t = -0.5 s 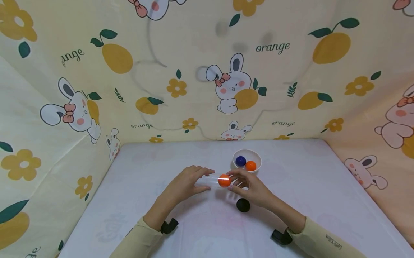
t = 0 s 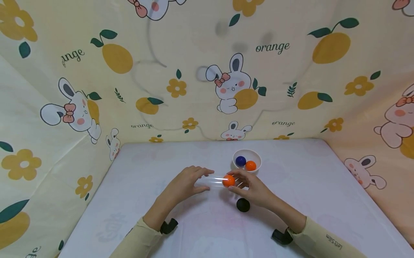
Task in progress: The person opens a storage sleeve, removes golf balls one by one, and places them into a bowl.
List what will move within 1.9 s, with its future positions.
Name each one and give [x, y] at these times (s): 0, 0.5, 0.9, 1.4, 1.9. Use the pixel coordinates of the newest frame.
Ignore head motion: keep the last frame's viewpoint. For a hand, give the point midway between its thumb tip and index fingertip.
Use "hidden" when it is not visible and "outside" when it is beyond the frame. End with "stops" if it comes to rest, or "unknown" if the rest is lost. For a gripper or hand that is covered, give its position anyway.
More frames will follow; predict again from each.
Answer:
orange golf ball: [228, 181] [233, 176] [239, 170] [246, 162] [248, 162]
right hand: [231, 181] [235, 177] [240, 171] [248, 163] [250, 163]

